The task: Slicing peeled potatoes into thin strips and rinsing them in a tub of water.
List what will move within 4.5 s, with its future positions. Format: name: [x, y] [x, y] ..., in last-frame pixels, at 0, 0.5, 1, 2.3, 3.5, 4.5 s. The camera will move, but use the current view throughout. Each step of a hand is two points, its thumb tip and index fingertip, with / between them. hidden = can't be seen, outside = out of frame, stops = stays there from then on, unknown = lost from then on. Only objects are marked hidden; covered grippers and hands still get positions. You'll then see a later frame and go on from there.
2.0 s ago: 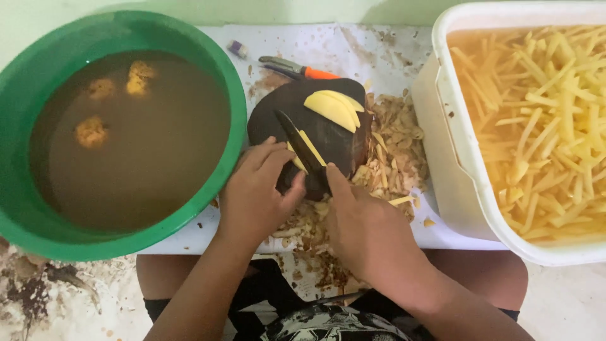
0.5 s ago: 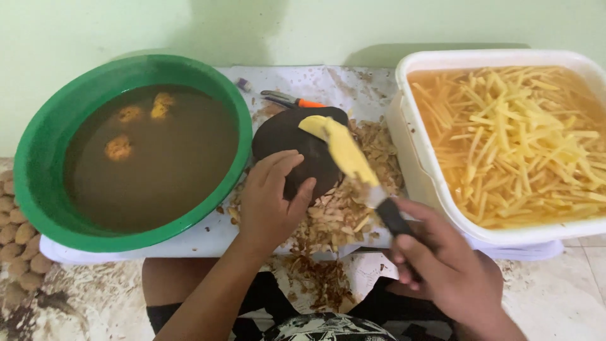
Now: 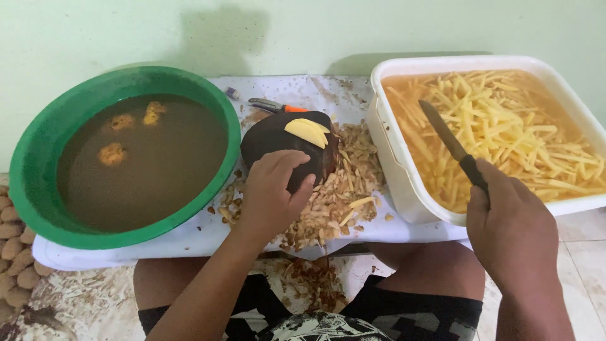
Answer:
black-handled kitchen knife: [455, 150] [471, 145] [470, 144] [307, 177] [305, 174] [299, 173]
potato slice cut into strips: [304, 134] [315, 139] [300, 157] [290, 167] stops
left hand: [310, 181]/[304, 159] [302, 135]/[308, 131] [291, 153]/[292, 149] [297, 183]/[284, 161] [299, 180]/[283, 157] [292, 182]/[283, 158]
right hand: [481, 195]/[485, 164] [486, 192]/[500, 165] [482, 197]/[499, 170] [334, 220]/[330, 191] [332, 222]/[328, 183] [325, 222]/[319, 186]

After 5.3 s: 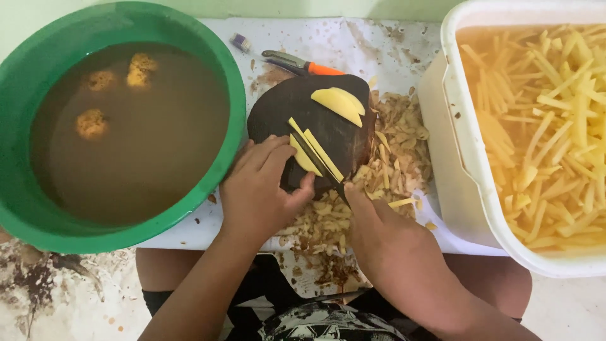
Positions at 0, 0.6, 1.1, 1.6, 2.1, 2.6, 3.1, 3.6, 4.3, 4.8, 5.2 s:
black-handled kitchen knife: [326, 172] [312, 161] [333, 187] [324, 162] [342, 170] [342, 172] [341, 172] [340, 172] [342, 173] [338, 161] [346, 165]
left hand: [303, 175]/[291, 147] [304, 174]/[293, 144] [305, 175]/[291, 149] [305, 175]/[292, 150] [307, 175]/[314, 149] [305, 178]/[307, 146] [304, 181]/[305, 147] [303, 178]/[306, 148] [306, 180]/[307, 148] [305, 178]/[312, 151] [303, 183]/[313, 158]
right hand: [356, 228]/[352, 185] [344, 223]/[340, 179] [362, 247]/[363, 204] [355, 219]/[353, 177] [371, 224]/[369, 185] [371, 226]/[369, 186] [370, 228]/[369, 186] [370, 227]/[369, 187] [369, 230]/[366, 182] [361, 207]/[365, 163] [366, 220]/[371, 171]

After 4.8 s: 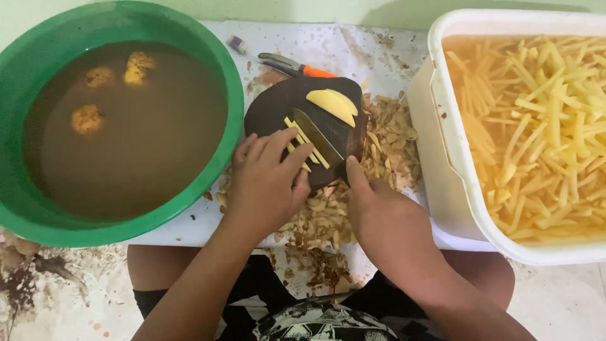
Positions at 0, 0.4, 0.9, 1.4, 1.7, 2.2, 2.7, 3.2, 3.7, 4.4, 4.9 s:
black-handled kitchen knife: [332, 156] [340, 160] [335, 157] [326, 172] [331, 175] [337, 163] [339, 162] [329, 165] [325, 160] stops
left hand: [300, 172]/[307, 145] [299, 177]/[309, 153] [300, 173]/[303, 141] [304, 179]/[322, 157] [301, 174]/[303, 135] [300, 173]/[299, 139] stops
right hand: [354, 200]/[357, 158] [359, 212]/[363, 165] [367, 217]/[352, 168] [362, 217]/[344, 180] [356, 217]/[350, 180] [364, 217]/[363, 177] [365, 217]/[364, 176] [355, 212]/[350, 173] stops

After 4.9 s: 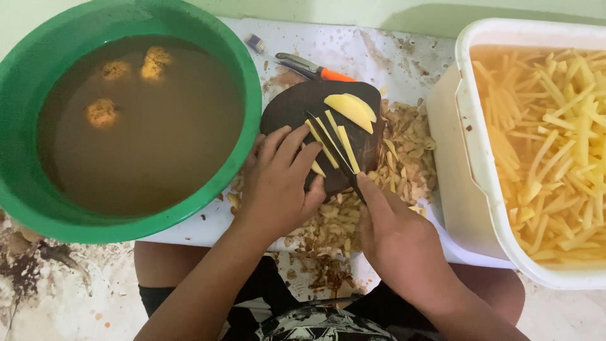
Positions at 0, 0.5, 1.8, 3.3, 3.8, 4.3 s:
black-handled kitchen knife: [343, 165] [343, 161] [338, 188] [331, 189] [377, 180] [359, 173]
left hand: [317, 180]/[316, 145] [316, 180]/[317, 144] [312, 179]/[305, 156] [319, 196]/[326, 171] [303, 176]/[309, 154] [312, 163]/[314, 142]
right hand: [369, 216]/[366, 177] [362, 213]/[364, 170] [364, 241]/[365, 200] [356, 237]/[349, 195] [400, 234]/[401, 198] [376, 206]/[377, 183]

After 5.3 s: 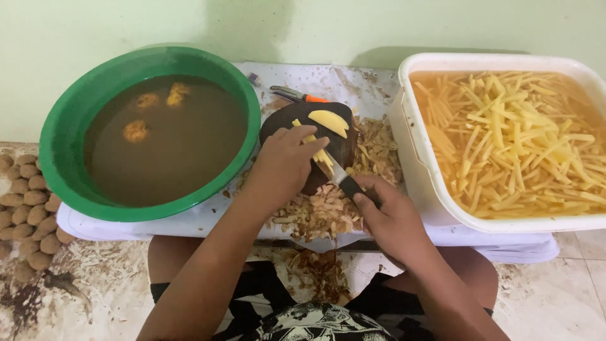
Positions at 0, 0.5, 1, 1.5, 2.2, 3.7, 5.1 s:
black-handled kitchen knife: [339, 175] [507, 137] [590, 122] outside outside outside outside
potato slice cut into strips: [315, 150] [486, 112] hidden hidden hidden hidden hidden
large heap of potato strips: [511, 141] [511, 141] [511, 141] [500, 150] [506, 149] [498, 147] [512, 156]
left hand: [307, 157]/[325, 142] [481, 101]/[481, 102] [451, 109]/[448, 98] [509, 172]/[567, 129] [501, 192]/[517, 151] [520, 194]/[547, 177] [510, 139]/[510, 105]
right hand: [362, 196]/[353, 182] [555, 177]/[539, 145] outside outside outside outside outside

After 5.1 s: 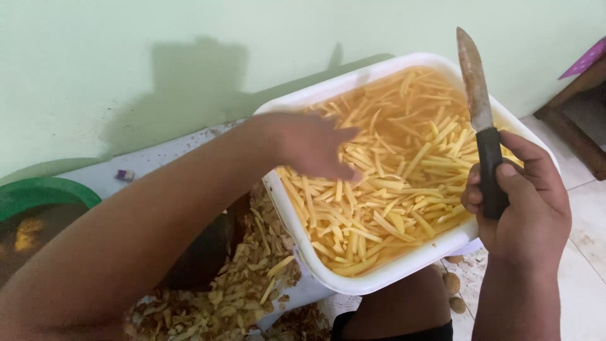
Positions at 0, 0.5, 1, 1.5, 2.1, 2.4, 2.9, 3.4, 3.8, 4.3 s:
black-handled kitchen knife: [482, 120] [484, 113] [563, 77] [597, 76] outside outside outside [603, 87] outside outside
large heap of potato strips: [393, 170] [386, 163] [387, 160] [386, 159] [380, 161] [382, 163] [387, 161] [386, 164] [387, 162] [392, 165]
left hand: [358, 178]/[361, 130] [358, 225]/[365, 155] [424, 190]/[459, 148] [438, 198]/[447, 156] [479, 187]/[507, 167] [447, 201]/[462, 172] [395, 232]/[407, 159] [371, 216]/[408, 178] [332, 256]/[372, 188] [324, 183]/[346, 153]
right hand: [507, 172]/[505, 137] [507, 163]/[505, 128] [569, 138]/[585, 95] [586, 125]/outside outside [600, 134]/outside [598, 131]/outside [584, 135]/outside [595, 132]/outside [591, 134]/outside

